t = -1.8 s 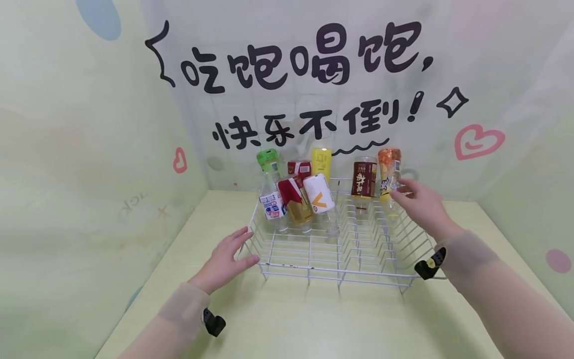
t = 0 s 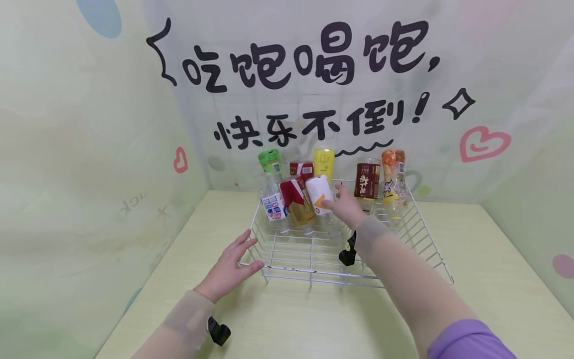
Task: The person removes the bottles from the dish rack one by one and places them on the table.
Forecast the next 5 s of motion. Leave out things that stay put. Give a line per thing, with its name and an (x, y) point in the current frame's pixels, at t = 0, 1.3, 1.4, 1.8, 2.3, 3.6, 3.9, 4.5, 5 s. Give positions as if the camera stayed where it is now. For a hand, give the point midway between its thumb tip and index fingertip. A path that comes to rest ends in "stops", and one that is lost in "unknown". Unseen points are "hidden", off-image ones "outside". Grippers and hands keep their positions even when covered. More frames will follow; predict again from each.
clear bottle with white label and orange V: (324, 201) (324, 203) (324, 203) (324, 203) (327, 200) (331, 188) (330, 196) (332, 200) (328, 200)
right hand: (321, 192) (316, 209) (316, 210) (316, 212) (318, 210) (328, 198) (330, 201) (329, 201) (326, 198)

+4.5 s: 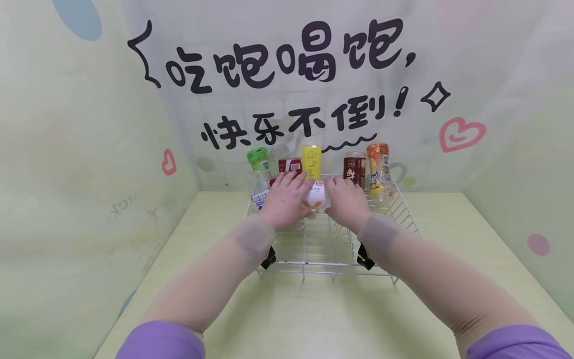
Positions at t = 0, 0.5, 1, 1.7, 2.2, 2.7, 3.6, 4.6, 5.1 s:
clear bottle with white label and orange V: (318, 194) (315, 195) (314, 195) (291, 188) (265, 178) (232, 179) (204, 205) (204, 219) (204, 216)
left hand: (305, 196) (306, 195) (304, 195) (279, 190) (254, 185) (222, 186) (197, 209) (197, 223) (199, 220)
right hand: (317, 196) (313, 193) (311, 193) (314, 187) (317, 186) (319, 196) (373, 215) (402, 233) (406, 245)

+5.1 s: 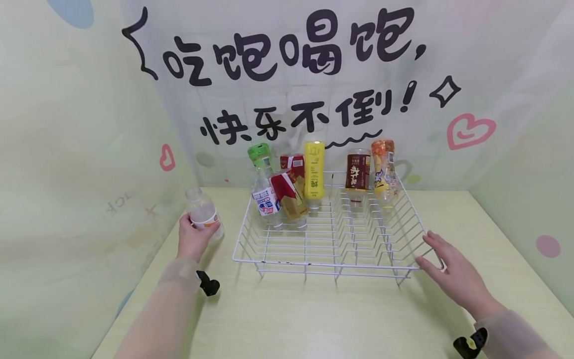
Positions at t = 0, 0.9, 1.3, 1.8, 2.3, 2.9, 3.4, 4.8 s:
left hand: (198, 218) (200, 217) (199, 216) (192, 218) (173, 212) (237, 180) (265, 173) (282, 195)

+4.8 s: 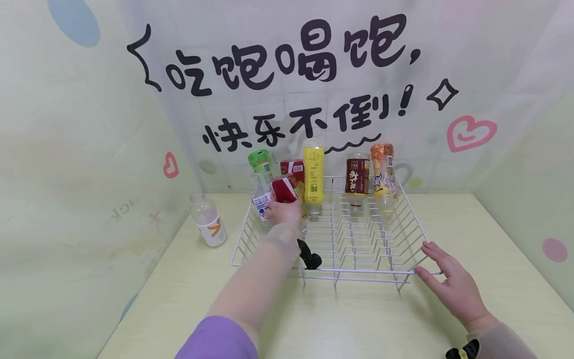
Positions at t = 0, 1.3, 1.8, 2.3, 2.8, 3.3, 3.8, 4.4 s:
bottle with red and gold label: (287, 196) (289, 195) (292, 195) (295, 190) (307, 177) (311, 180) (322, 193) (328, 200)
left hand: (280, 200) (285, 202) (286, 200) (289, 194) (299, 183) (298, 185) (307, 195) (315, 202)
right hand: (410, 257) (409, 263) (409, 262) (409, 262) (409, 260) (387, 224) (332, 201) (322, 201)

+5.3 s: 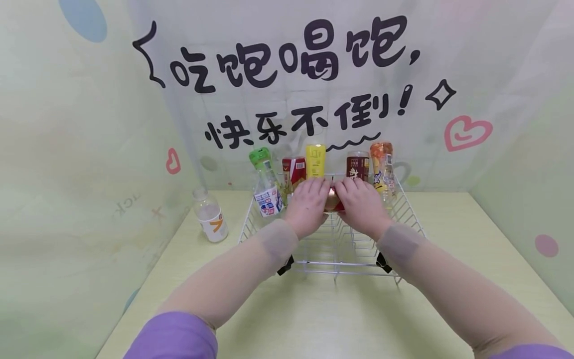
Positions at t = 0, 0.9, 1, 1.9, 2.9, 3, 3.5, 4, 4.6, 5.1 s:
bottle with red and gold label: (331, 197) (367, 177) (371, 175) (412, 161) (435, 186) (434, 187) (426, 192) stops
left hand: (322, 199) (279, 211) (273, 216) (245, 249) stops
right hand: (329, 198) (375, 185) (379, 184) (413, 183) (427, 199) (426, 201) (418, 208) stops

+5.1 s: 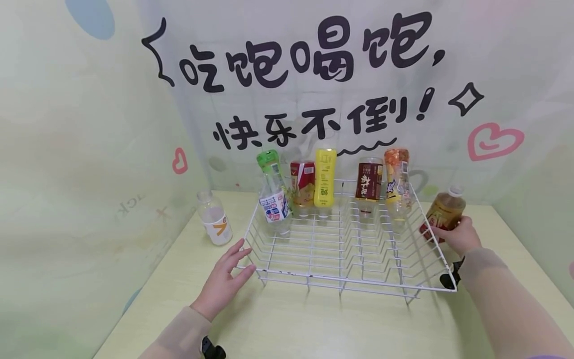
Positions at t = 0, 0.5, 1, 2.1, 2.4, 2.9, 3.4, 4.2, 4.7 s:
bottle with red and gold label: (445, 213) (442, 214) (434, 206) stops
right hand: (434, 221) (442, 225) (454, 223) (445, 217) (418, 207) (394, 180) (391, 174) (387, 179) (386, 181)

